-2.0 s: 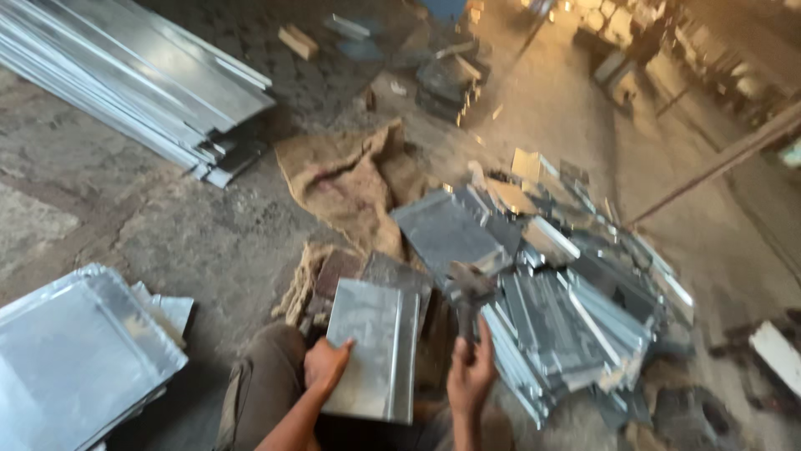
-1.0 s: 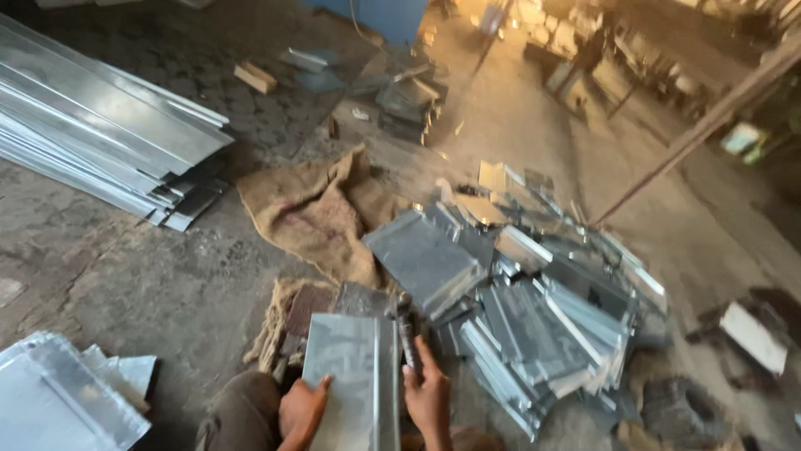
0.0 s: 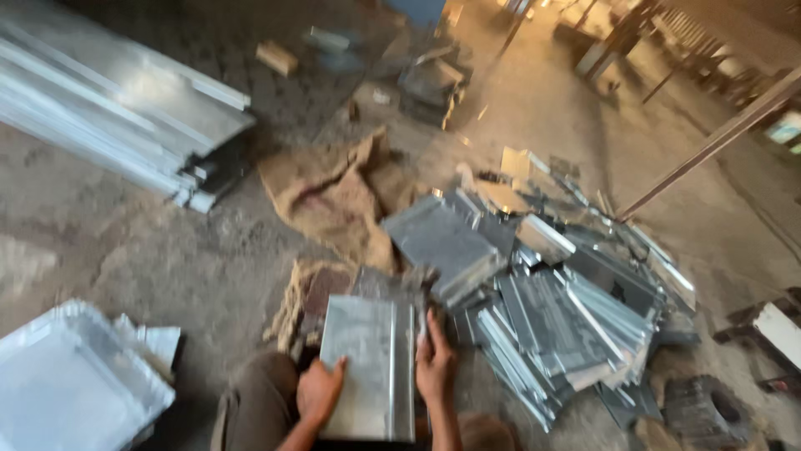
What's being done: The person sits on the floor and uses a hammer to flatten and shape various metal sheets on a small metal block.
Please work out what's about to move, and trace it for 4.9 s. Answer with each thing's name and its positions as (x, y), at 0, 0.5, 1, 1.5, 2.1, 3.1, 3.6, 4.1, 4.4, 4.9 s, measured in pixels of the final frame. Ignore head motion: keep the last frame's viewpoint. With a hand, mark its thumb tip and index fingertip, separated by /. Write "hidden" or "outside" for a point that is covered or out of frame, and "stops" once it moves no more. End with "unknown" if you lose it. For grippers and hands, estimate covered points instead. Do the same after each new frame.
hammer: (422, 311) (437, 308) (415, 322) (441, 321) (436, 299) (470, 342) (485, 303) (441, 302) (406, 321) (417, 332)
ridged metal sheet: (369, 367) (366, 364) (368, 365) (362, 283) (358, 275) (360, 275) (357, 275) (355, 269) (351, 270) (353, 275)
left hand: (345, 359)/(325, 367) (341, 356)/(324, 369) (344, 354)/(327, 367) (365, 296)/(347, 276) (362, 294)/(350, 272) stops
right hand: (422, 335)/(431, 311) (429, 353)/(441, 329) (414, 350)/(425, 327) (434, 355)/(448, 332) (418, 330)/(415, 324) (438, 358)/(424, 350) (456, 319)/(455, 309) (435, 329)/(425, 327) (401, 329)/(413, 327) (417, 347)/(416, 349)

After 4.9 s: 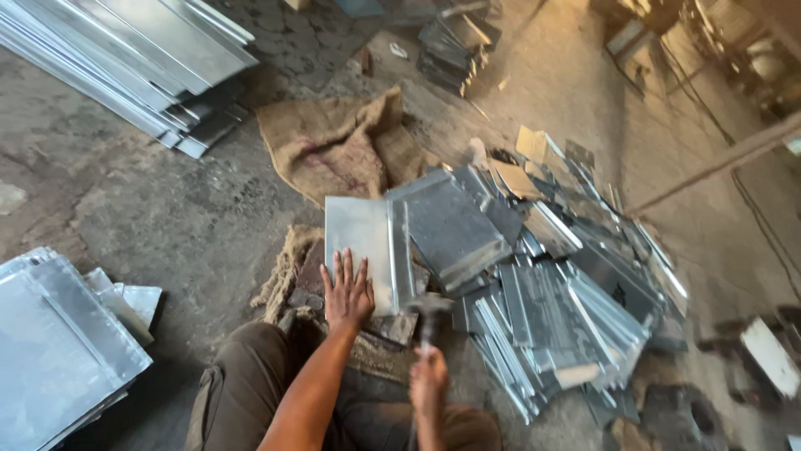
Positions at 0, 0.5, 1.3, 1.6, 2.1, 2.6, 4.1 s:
hammer: (427, 327) (429, 331) (418, 317) (423, 309) (434, 315) (465, 377) hidden
ridged metal sheet: (368, 256) (367, 257) (369, 254) (366, 253) (368, 258) (368, 262) (38, 362)
left hand: (369, 278)/(363, 254) (369, 278)/(362, 253) (371, 280)/(365, 256) (368, 279)/(362, 254) (369, 280)/(363, 255) (370, 289)/(343, 260) (32, 400)/outside
right hand: (425, 343)/(422, 344) (429, 357)/(426, 352) (413, 338)/(422, 324) (416, 329)/(428, 309) (427, 343)/(440, 324) (461, 384)/(461, 379) (418, 369)/(431, 358)

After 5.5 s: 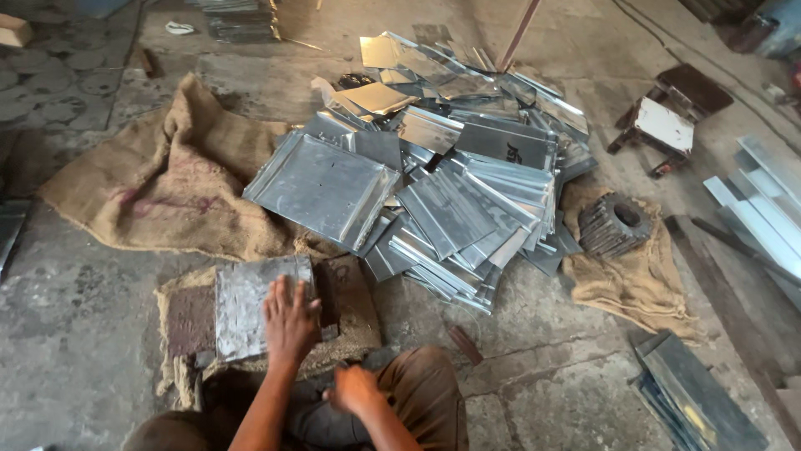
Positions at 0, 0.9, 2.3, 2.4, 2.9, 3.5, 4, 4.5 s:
ridged metal sheet with raised lip: hidden hidden (406, 305) (408, 309) (406, 312) (417, 296) (397, 307) (314, 349)
left hand: (317, 299)/(298, 277) (327, 289)/(306, 266) (370, 380)/(356, 356) (362, 387)/(346, 362) (328, 386)/(310, 365) (326, 386)/(308, 365) (323, 388)/(283, 361) (287, 380)/(263, 376)
right hand: (324, 397)/(342, 376) (456, 220)/(464, 227) (421, 311)/(439, 285) (424, 313)/(441, 289) (428, 316)/(435, 295) (420, 302)/(431, 291) (455, 299)/(442, 288) (394, 312)/(398, 303)

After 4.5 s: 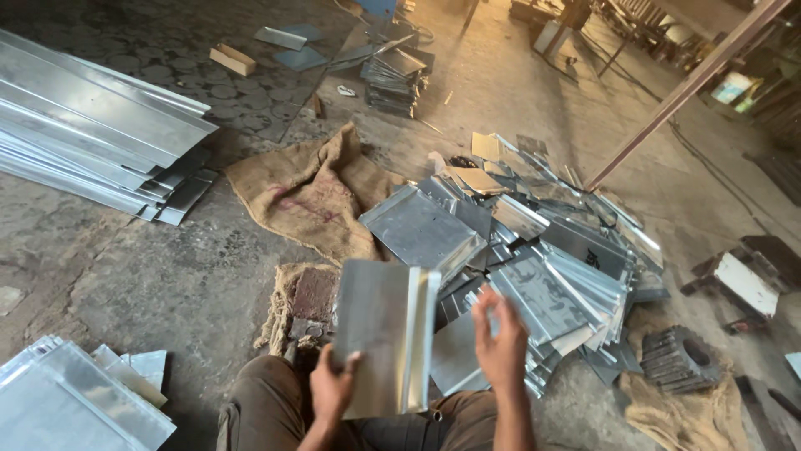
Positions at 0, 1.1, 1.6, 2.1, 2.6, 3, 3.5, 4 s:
hammer: hidden (443, 396) (469, 352) (466, 346) (499, 336) (537, 316) (423, 329) (557, 305)
ridged metal sheet with raised lip: (384, 338) (352, 337) (363, 347) stops
left hand: (358, 354)/(338, 346) (324, 340)/(304, 339) (340, 352)/(310, 342) (340, 355)/(313, 359) stops
right hand: (476, 306)/(481, 300) (444, 395)/(447, 413) (460, 394)/(464, 381) (474, 370)/(450, 379) (492, 346)/(462, 338) (539, 354)/(503, 339) (429, 330)/(429, 339) (518, 309)/(522, 289)

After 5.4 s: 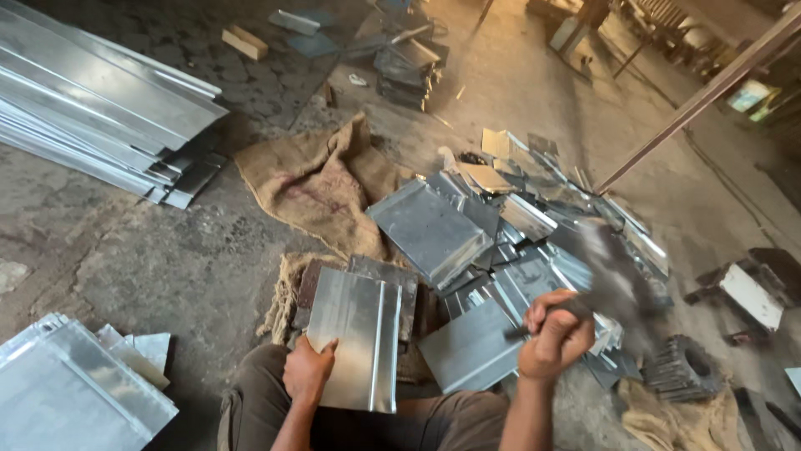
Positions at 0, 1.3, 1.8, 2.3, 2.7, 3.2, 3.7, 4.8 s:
hammer: (586, 301) (632, 388) (555, 298) (418, 322) (665, 346) (464, 287) (535, 321) (473, 287)
ridged metal sheet with raised lip: (354, 340) (357, 337) (359, 331) (363, 328) (355, 316) (351, 316) (355, 306) (354, 292)
left hand: (336, 341)/(309, 346) (337, 340)/(312, 349) (339, 332)/(315, 341) (342, 329)/(319, 336) (337, 319)/(314, 329) (334, 318)/(308, 326) (337, 309)/(312, 319) (337, 291)/(313, 299)
right hand: (564, 317)/(547, 304) (569, 364)/(539, 334) (542, 336)/(508, 324) (422, 345)/(417, 369) (617, 359)/(569, 313) (464, 326)/(451, 341) (497, 336)/(481, 321) (472, 334)/(457, 348)

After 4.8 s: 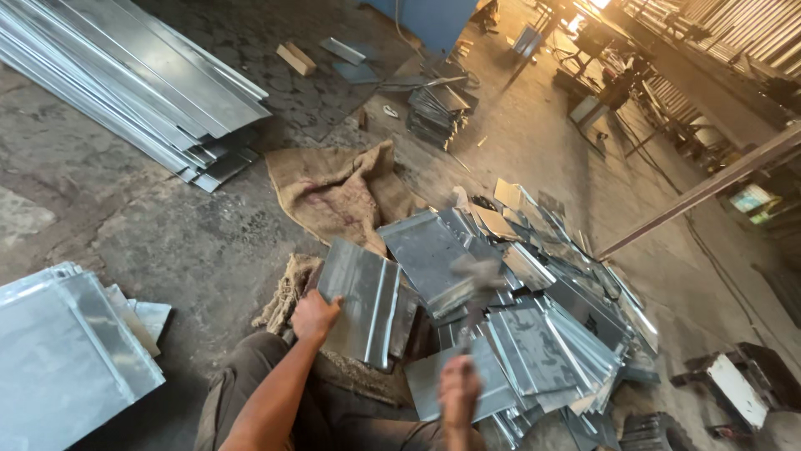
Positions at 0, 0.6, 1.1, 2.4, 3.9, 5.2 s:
hammer: (473, 313) (411, 338) (606, 407) (522, 334) (553, 354) (426, 341)
ridged metal sheet with raised lip: (357, 302) (353, 299) (359, 299) (351, 284) (349, 276) (345, 276)
left hand: (341, 298)/(317, 302) (341, 298)/(316, 303) (344, 297)/(320, 303) (337, 284)/(311, 290) (334, 275)/(310, 285) (328, 276)/(303, 287)
right hand: (467, 358)/(450, 370) (404, 355)/(404, 373) (583, 421)/(544, 371) (503, 360)/(484, 358) (532, 387)/(507, 361) (416, 367)/(434, 345)

